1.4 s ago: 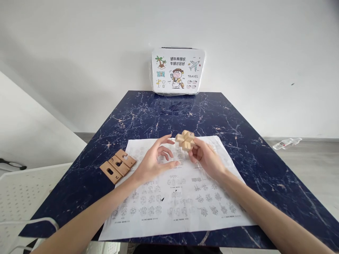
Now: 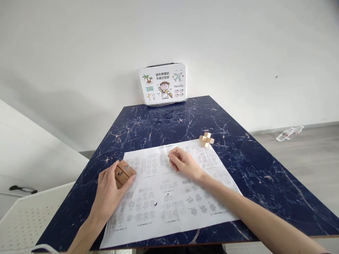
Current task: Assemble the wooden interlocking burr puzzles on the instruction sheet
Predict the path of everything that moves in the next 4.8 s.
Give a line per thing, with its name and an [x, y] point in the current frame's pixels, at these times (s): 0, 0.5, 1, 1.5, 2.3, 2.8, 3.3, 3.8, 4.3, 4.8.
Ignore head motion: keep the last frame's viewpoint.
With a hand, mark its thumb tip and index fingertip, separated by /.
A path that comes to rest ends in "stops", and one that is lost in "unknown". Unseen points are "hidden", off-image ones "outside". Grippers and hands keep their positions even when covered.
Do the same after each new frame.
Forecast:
flat brown piece with oval slot: [118, 183] [153, 167] [148, 167] [147, 166] [137, 155] [141, 149] [149, 149] stops
flat brown notched piece: [121, 176] [160, 165] [159, 167] [159, 166] [159, 166] [158, 167] [162, 171] [160, 162] [163, 167] [167, 166]
flat brown notched piece: [127, 169] [167, 164] [165, 164] [168, 162] [170, 156] [171, 152] stops
left hand: [134, 176]/[119, 161] [169, 177]/[164, 151] [158, 181]/[157, 158] [156, 179]/[153, 157] [142, 158]/[139, 152] [138, 156]/[141, 158] [146, 152]/[151, 154] stops
right hand: [168, 155]/[171, 159] [172, 154]/[173, 157] [166, 176]/[163, 158] [171, 172]/[164, 152] [175, 159]/[174, 158] [162, 174]/[157, 166] [161, 180]/[161, 175] [160, 178]/[156, 168] [159, 177]/[162, 168] [167, 168]/[163, 164]

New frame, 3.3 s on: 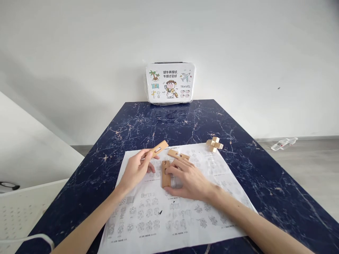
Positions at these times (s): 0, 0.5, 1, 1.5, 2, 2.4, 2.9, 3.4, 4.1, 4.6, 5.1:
flat brown piece with oval slot: [158, 149] [158, 148] [159, 149] [158, 149] [164, 151] [165, 154] [165, 157] [165, 156] [168, 160] [167, 157] [169, 163]
flat brown notched piece: [166, 174] [164, 164] [168, 169] [172, 169] [172, 159] [172, 160] [172, 161] [172, 160] [170, 159] stops
left hand: [153, 152]/[157, 154] [154, 151]/[157, 154] [154, 152]/[157, 153] [154, 152]/[157, 153] [160, 159]/[162, 157] [161, 163]/[161, 161] [163, 166]/[163, 164] [161, 165]/[161, 153] [163, 170]/[169, 155] [162, 169]/[168, 154] [165, 172]/[171, 158]
right hand: [167, 184]/[167, 178] [165, 182]/[162, 170] [164, 181]/[168, 171] [173, 171]/[169, 167] [173, 160]/[175, 163] [173, 161]/[174, 166] [173, 162]/[175, 169] [170, 164]/[171, 169] [170, 165]/[176, 174] [171, 164]/[170, 174] [170, 165]/[176, 176]

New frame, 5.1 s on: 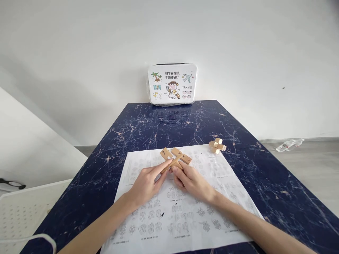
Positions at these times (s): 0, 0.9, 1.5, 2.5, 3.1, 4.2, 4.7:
flat brown piece with oval slot: [171, 164] [173, 164] [173, 165] [171, 160] [159, 150] [163, 163] [163, 164]
flat brown notched piece: [171, 159] [169, 161] [169, 161] [169, 158] [159, 152] [156, 159] [155, 162]
flat brown notched piece: [181, 156] [181, 156] [181, 156] [181, 156] [181, 156] [174, 154] [172, 159]
left hand: [167, 173]/[173, 159] [167, 175]/[174, 159] [167, 174]/[175, 159] [164, 168]/[170, 157] [159, 159]/[163, 151] [169, 166]/[163, 154] [169, 166]/[166, 160]
right hand: [173, 166]/[178, 177] [172, 170]/[178, 179] [171, 170]/[177, 178] [171, 171]/[176, 178] [183, 159]/[186, 159] [178, 160]/[174, 167] [175, 166]/[170, 178]

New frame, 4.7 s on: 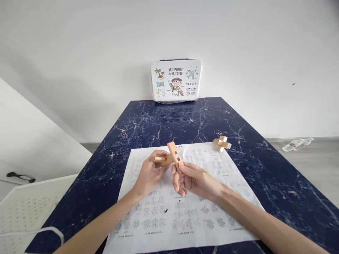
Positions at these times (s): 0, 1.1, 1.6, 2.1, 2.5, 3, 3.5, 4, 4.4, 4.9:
flat brown piece with oval slot: [166, 161] [168, 161] [172, 162] [174, 163] [165, 166] [165, 174] [195, 144] [210, 145] stops
flat brown notched piece: [158, 159] [160, 161] [161, 163] [166, 166] [165, 174] [167, 181] [195, 144] [211, 145] stops
flat brown notched piece: [175, 156] [177, 158] [174, 162] [170, 166] [167, 174] [167, 183] [195, 145] [210, 145] stops
left hand: [172, 163]/[169, 157] [165, 162]/[165, 162] [164, 165]/[166, 165] [164, 166]/[173, 151] [151, 155]/[178, 165] [155, 161]/[179, 169] [152, 148]/[166, 155] [161, 152]/[166, 160] [168, 158]/[169, 167] [172, 161]/[171, 171]
right hand: [179, 163]/[174, 175] [180, 163]/[175, 176] [178, 168]/[175, 185] [172, 171]/[172, 189] [166, 182]/[170, 198] [165, 192]/[170, 210] [189, 150]/[185, 155] [189, 149]/[187, 152] [174, 172]/[174, 177] [174, 172]/[174, 177]

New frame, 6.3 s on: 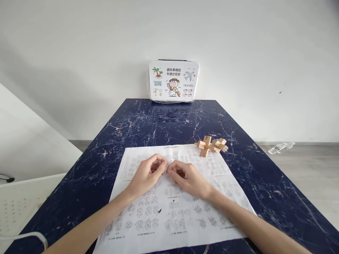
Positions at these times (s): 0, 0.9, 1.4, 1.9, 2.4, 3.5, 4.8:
pale wooden burr puzzle: [220, 145] [218, 141] [217, 140] [230, 133] [191, 171] [173, 159] [179, 158]
left hand: [169, 162]/[168, 169] [168, 162]/[165, 169] [166, 160]/[163, 167] [165, 160]/[163, 166] [174, 172]/[171, 177] [167, 169]/[168, 154] [167, 162]/[171, 150]
right hand: [169, 172]/[170, 178] [209, 138]/[206, 140] [217, 135]/[216, 135] [240, 128]/[228, 128] [186, 166]/[174, 152] [176, 164]/[176, 169] [175, 166]/[177, 170]

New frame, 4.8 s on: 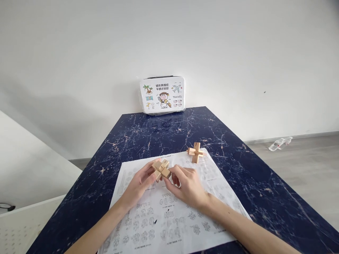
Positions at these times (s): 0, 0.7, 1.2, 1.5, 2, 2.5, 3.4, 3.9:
pale wooden burr puzzle: [162, 170] [158, 174] [158, 175] [159, 178] [159, 178] [165, 167] [159, 175] [157, 187]
pale notched wooden block: hidden hidden hidden hidden [160, 178] [153, 169] [149, 176] [146, 192]
left hand: [157, 174]/[163, 162] [161, 178]/[163, 168] [165, 182]/[164, 178] [167, 190]/[163, 171] [166, 193]/[164, 167] [158, 178]/[157, 160] [159, 178]/[162, 168] [155, 170]/[158, 179]
right hand: [166, 177]/[169, 180] [165, 175]/[166, 175] [165, 177]/[168, 180] [165, 173]/[174, 185] [166, 172]/[176, 184] [173, 163]/[181, 175] [166, 171]/[177, 182] [161, 194]/[161, 193]

